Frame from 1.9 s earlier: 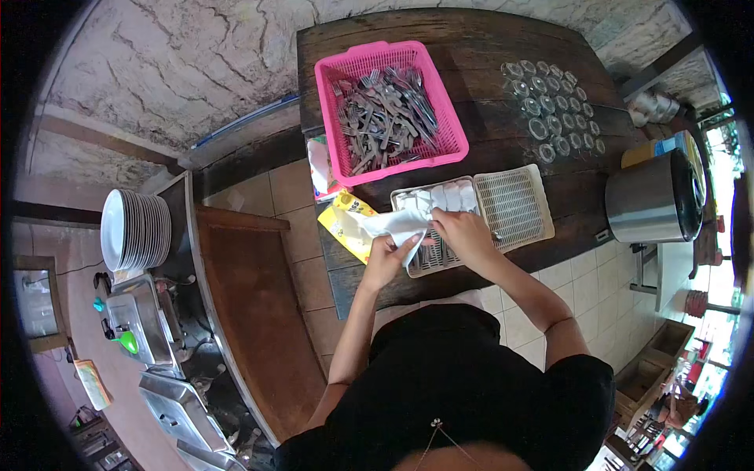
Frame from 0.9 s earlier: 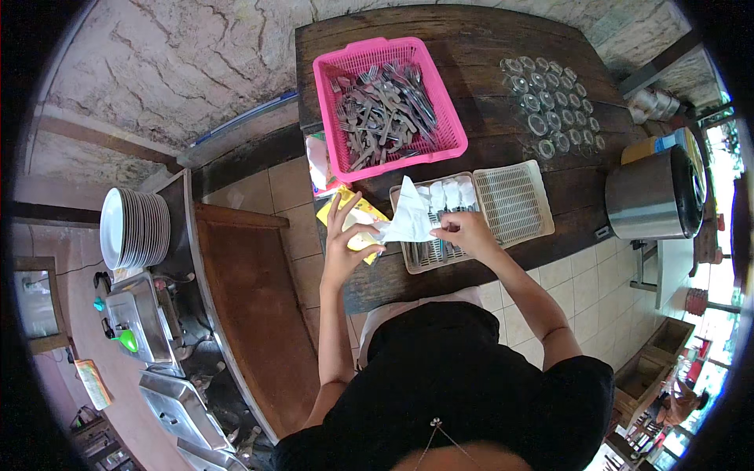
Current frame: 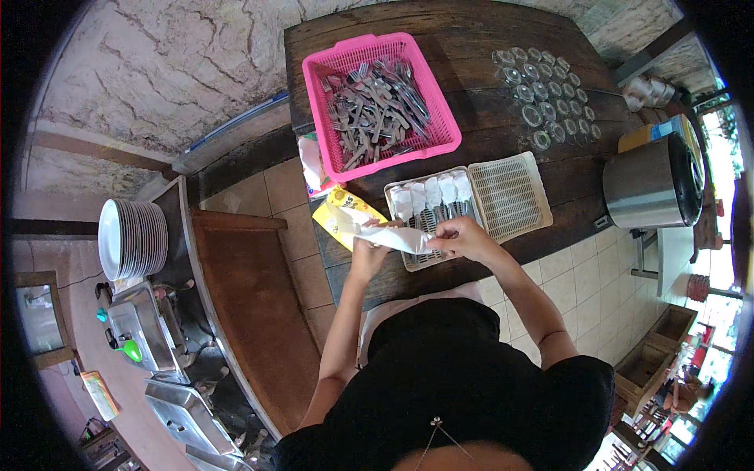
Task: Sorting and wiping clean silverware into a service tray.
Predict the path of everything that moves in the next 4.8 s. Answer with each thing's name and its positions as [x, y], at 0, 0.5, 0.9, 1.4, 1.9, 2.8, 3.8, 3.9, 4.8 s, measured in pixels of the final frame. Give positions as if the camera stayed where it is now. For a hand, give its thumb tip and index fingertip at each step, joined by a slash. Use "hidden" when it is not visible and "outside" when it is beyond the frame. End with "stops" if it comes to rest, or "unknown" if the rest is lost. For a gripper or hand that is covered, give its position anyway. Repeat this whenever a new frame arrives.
cutlery set in white napkin: [401, 239] [410, 212] [410, 215] [413, 229] [424, 212] [427, 210] hidden hidden hidden
white paper napkin: hidden hidden hidden hidden hidden hidden [348, 216] [347, 223] [388, 218]
left hand: [394, 240]/[399, 230] [404, 236]/[403, 232] [408, 229]/[407, 219] [404, 231]/[400, 214] [422, 207]/[424, 205] [424, 211]/[418, 214] [357, 241]/[343, 229] [358, 239]/[342, 226] [374, 223]/[377, 214]
right hand: [428, 247]/[438, 251] [429, 223]/[434, 210] [423, 228]/[427, 213] [421, 240]/[423, 231] [431, 212]/[436, 198] [426, 198]/[431, 195] [360, 235]/[357, 230] [361, 232]/[360, 229] [396, 214]/[396, 207]

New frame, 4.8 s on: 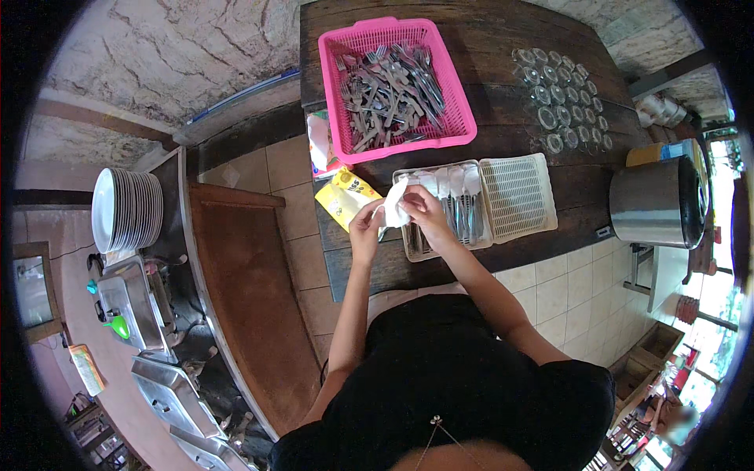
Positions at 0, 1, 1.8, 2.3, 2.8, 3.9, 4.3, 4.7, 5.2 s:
white paper napkin: [395, 205] [388, 190] [397, 219] [397, 213] [394, 211] [372, 213] [397, 216] [371, 205] [344, 190]
left hand: [380, 209]/[383, 200] [363, 203]/[360, 195] [390, 209]/[386, 197] [365, 205]/[363, 202] [343, 190]/[339, 186] [330, 209]/[350, 197] [379, 218]/[395, 214] [357, 209]/[367, 199] [335, 189]/[344, 180]
right hand: [404, 202]/[405, 195] [420, 187]/[424, 185] [398, 208]/[399, 206] [423, 198]/[426, 199] [429, 193]/[431, 195] [404, 250]/[405, 243] [404, 243]/[398, 236] [408, 228]/[405, 222] [411, 156]/[408, 148]

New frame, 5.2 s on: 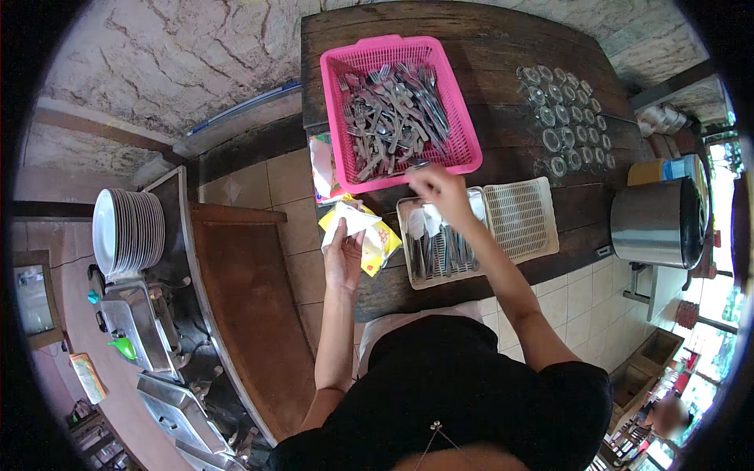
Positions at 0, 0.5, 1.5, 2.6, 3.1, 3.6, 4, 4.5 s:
white paper napkin: [349, 221] [343, 209] [348, 201] [327, 204] [333, 209] [348, 222] [362, 225] [379, 220]
metal spoon: hidden hidden [428, 129] [346, 213] [353, 207] [367, 220] [376, 223] [386, 218]
metal fork: hidden hidden hidden [376, 135] [361, 212] [372, 218] [381, 220] [390, 218]
left hand: [339, 221]/[348, 211] [344, 209]/[347, 203] [345, 199]/[350, 193] [332, 205]/[342, 209] [340, 202]/[350, 212] [357, 210]/[367, 216] [367, 211]/[382, 227] [365, 218]/[380, 211]
right hand: [415, 188]/[413, 180] [427, 141]/[436, 131] [425, 148]/[427, 149] [366, 146]/[375, 144] [368, 219]/[372, 217] [382, 231]/[390, 216] [392, 233]/[396, 227] [403, 231]/[407, 210]

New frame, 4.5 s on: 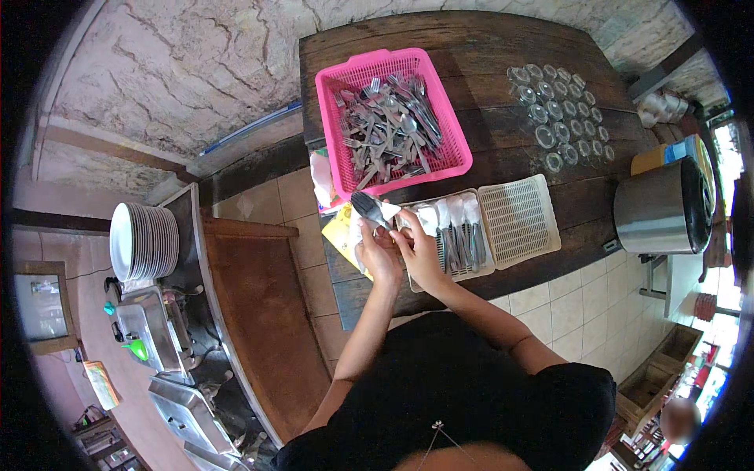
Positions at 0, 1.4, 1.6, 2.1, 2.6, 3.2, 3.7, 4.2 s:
white paper napkin: [372, 224] [395, 201] [396, 214] [413, 228] [414, 241] [399, 217] [397, 238] [399, 250]
left hand: [359, 222]/[374, 215] [366, 233]/[367, 219] [382, 235]/[364, 207] [437, 246]/[438, 220] [426, 244]/[431, 228] [369, 208]/[380, 196] [354, 232]/[334, 207] [396, 261]/[395, 244]
right hand: [397, 233]/[399, 214] [449, 203]/[443, 191] [457, 218]/[441, 210] [461, 218]/[439, 208] [446, 221]/[442, 215] [436, 243]/[443, 232] [433, 252]/[439, 252] [439, 261]/[442, 261]

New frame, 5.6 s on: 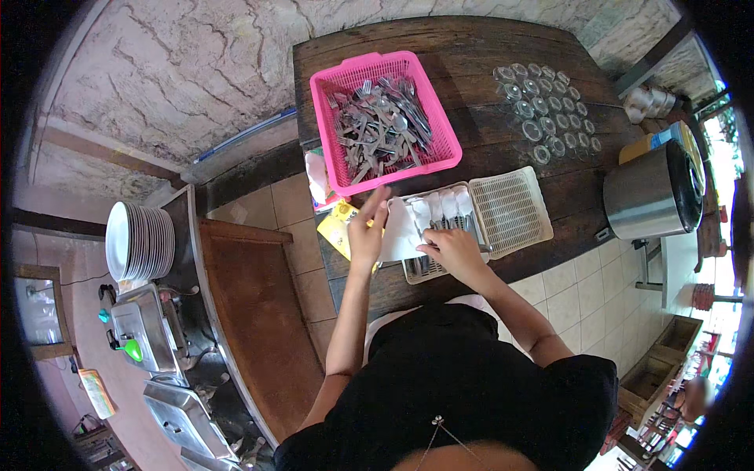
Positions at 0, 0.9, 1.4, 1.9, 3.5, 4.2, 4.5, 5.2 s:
white paper napkin: [401, 232] [386, 262] [405, 221] [402, 226] [439, 207] [436, 206] hidden hidden
left hand: [386, 206]/[383, 190] [391, 251]/[393, 234] [409, 246]/[411, 239] [405, 241]/[406, 236] [441, 227]/[435, 215] [439, 240]/[436, 221] [374, 239]/[372, 232] [352, 244]/[343, 232]
right hand: [423, 246]/[431, 241] [418, 263]/[428, 264] [427, 231]/[438, 233] [419, 240]/[433, 242] [443, 214]/[447, 207] [439, 214]/[447, 206] [389, 242]/[387, 234] [369, 242]/[369, 235]

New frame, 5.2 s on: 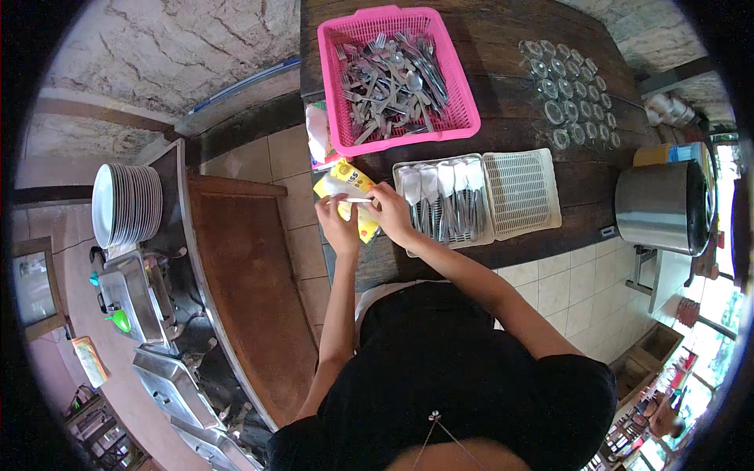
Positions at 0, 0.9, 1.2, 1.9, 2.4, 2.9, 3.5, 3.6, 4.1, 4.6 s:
white paper napkin: [356, 201] [390, 196] [406, 189] [394, 202] [413, 182] [415, 176] [405, 173] [400, 174] [406, 181] [396, 183]
left hand: [351, 207]/[342, 194] [372, 202]/[361, 186] [402, 212]/[383, 190] [389, 206]/[396, 201] [348, 207]/[352, 202] [397, 205]/[431, 202] [363, 198]/[373, 189] [347, 199]/[359, 190] [373, 194]/[402, 183] [360, 201]/[391, 180]
right hand: [370, 206]/[370, 199] [403, 201]/[399, 195] [409, 208]/[413, 199] [405, 212]/[406, 210] [463, 187]/[458, 187] [456, 183]/[445, 181] [456, 176]/[444, 171] [461, 177]/[445, 170] [441, 178]/[423, 167] [440, 175]/[421, 167]

